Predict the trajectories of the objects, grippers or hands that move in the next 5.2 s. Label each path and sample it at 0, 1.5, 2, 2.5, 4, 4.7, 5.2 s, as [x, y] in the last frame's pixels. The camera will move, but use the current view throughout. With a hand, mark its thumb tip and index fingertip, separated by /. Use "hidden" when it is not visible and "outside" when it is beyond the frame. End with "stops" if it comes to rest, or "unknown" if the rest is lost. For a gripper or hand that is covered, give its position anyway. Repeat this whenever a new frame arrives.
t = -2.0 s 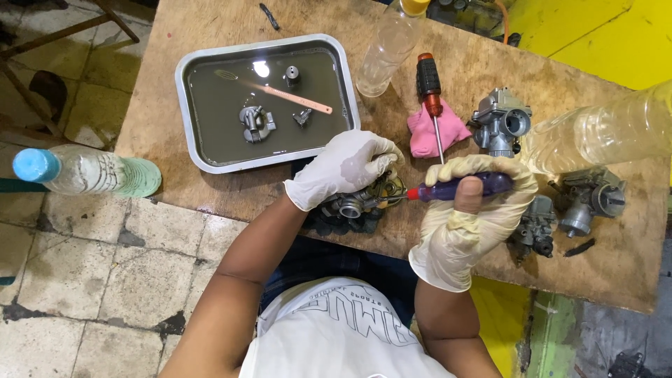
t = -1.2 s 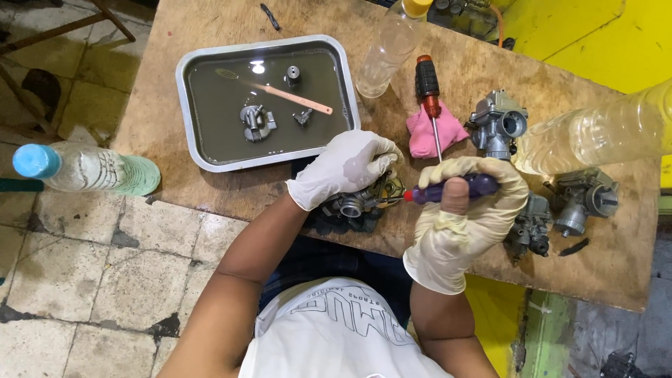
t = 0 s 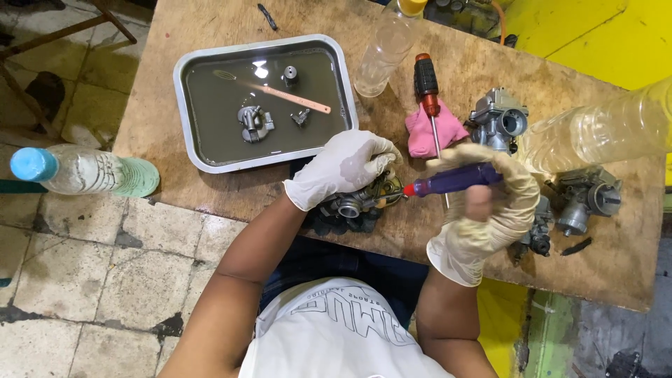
right hand: [505, 167]/[473, 160] [482, 185]/[499, 169] [475, 184]/[507, 166] [462, 189]/[515, 167] [432, 180]/[498, 145] [451, 184]/[492, 157] [473, 186]/[507, 150]

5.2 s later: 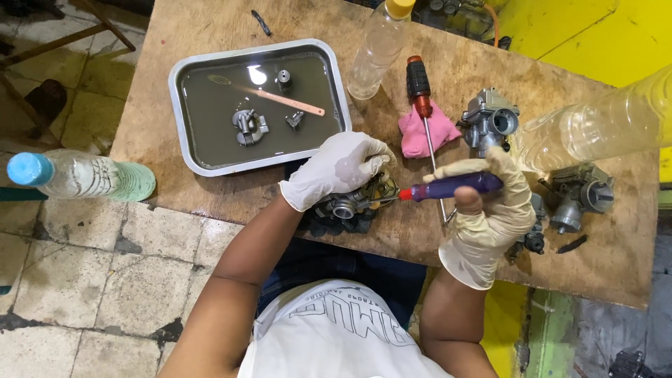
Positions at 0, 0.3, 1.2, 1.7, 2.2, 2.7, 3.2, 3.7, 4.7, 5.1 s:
purple-handled screwdriver with red collar: [438, 189] [440, 194] [438, 183] [437, 183] [455, 186] [395, 208] [438, 208] [452, 183] [448, 179] [448, 179]
right hand: [464, 183]/[496, 148] [432, 192]/[488, 155] [447, 182]/[488, 152] [458, 180]/[489, 151] [487, 220]/[514, 171] [372, 201]/[370, 197] [450, 191]/[452, 183] [501, 164]/[510, 166] [490, 179]/[479, 164] [491, 179]/[484, 160]

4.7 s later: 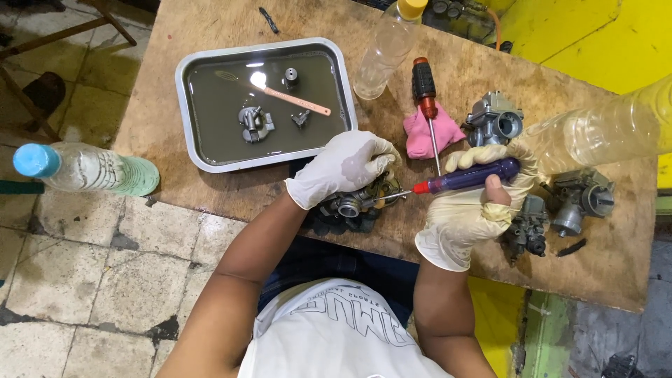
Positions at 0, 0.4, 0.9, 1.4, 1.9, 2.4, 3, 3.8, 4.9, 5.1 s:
purple-handled screwdriver with red collar: [454, 181] [454, 181] [454, 178] [452, 176] [448, 184] [444, 185] [442, 188] [439, 182] [466, 199] [469, 201]
right hand: [497, 181]/[485, 166] [497, 181]/[490, 162] [492, 171]/[498, 152] [492, 166]/[490, 151] [514, 165]/[506, 150] [521, 178]/[517, 161] [515, 183]/[519, 165] [505, 177]/[518, 158] [449, 193]/[523, 187] [465, 189]/[555, 183]

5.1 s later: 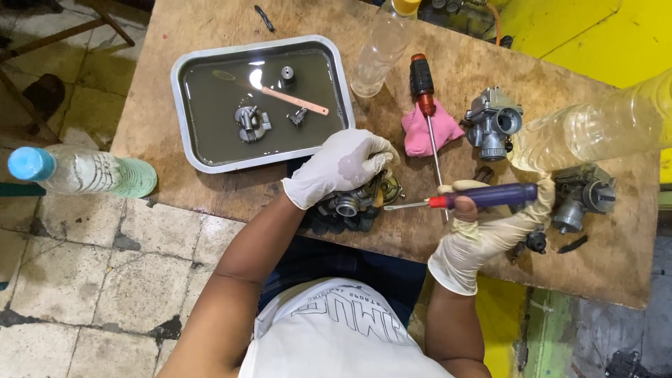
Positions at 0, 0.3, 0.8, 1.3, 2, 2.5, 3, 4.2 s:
purple-handled screwdriver with red collar: [468, 198] [456, 188] [453, 188] [448, 189] stops
right hand: [465, 187]/[556, 180] [446, 181]/[534, 171] [438, 180]/[522, 168] [435, 186]/[513, 166] [456, 189]/[518, 157] [465, 183]/[509, 159] [461, 181]/[510, 157] [448, 203]/[489, 170]

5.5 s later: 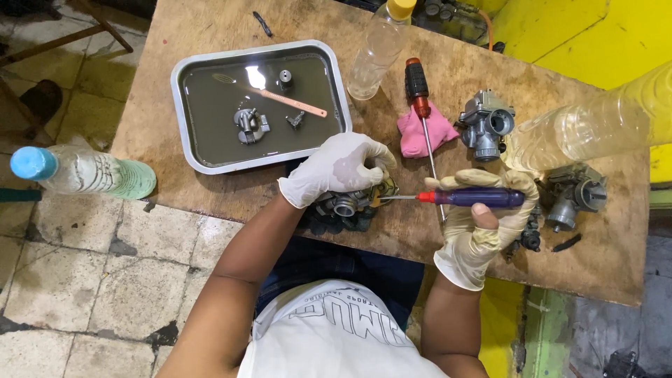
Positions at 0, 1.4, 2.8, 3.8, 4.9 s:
purple-handled screwdriver with red collar: [459, 197] [442, 196] [411, 126] [420, 154] [450, 197]
left hand: [383, 174]/[385, 171] [369, 198]/[393, 182] [390, 147]/[373, 175] [394, 167]/[369, 190] [398, 158]/[387, 184]
right hand: [475, 199]/[499, 172] [463, 203]/[480, 189] [372, 206]/[367, 205] [434, 148]/[445, 126] [455, 187]/[487, 181]

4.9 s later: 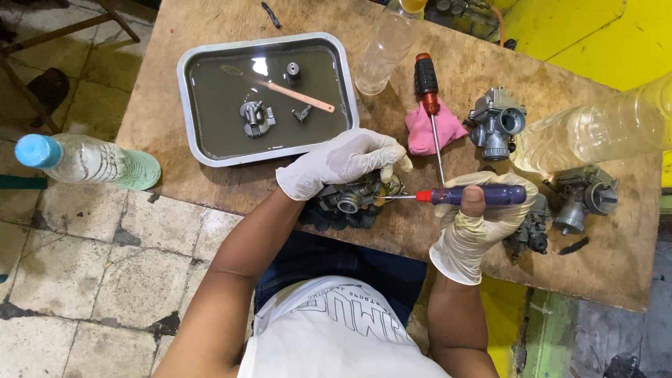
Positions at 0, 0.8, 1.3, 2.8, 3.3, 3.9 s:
purple-handled screwdriver with red collar: [458, 195] [449, 199] [448, 201] [449, 195] [475, 196] [458, 186]
left hand: [406, 153]/[394, 180] [407, 157]/[393, 181] [406, 158]/[410, 172] [409, 169]/[406, 175] [409, 163]/[401, 176] [408, 163]/[392, 180]
right hand: [464, 184]/[497, 180] [453, 207]/[504, 176] [482, 204]/[503, 184] [469, 194]/[499, 163] [519, 192]/[546, 175] [490, 173]/[518, 176]

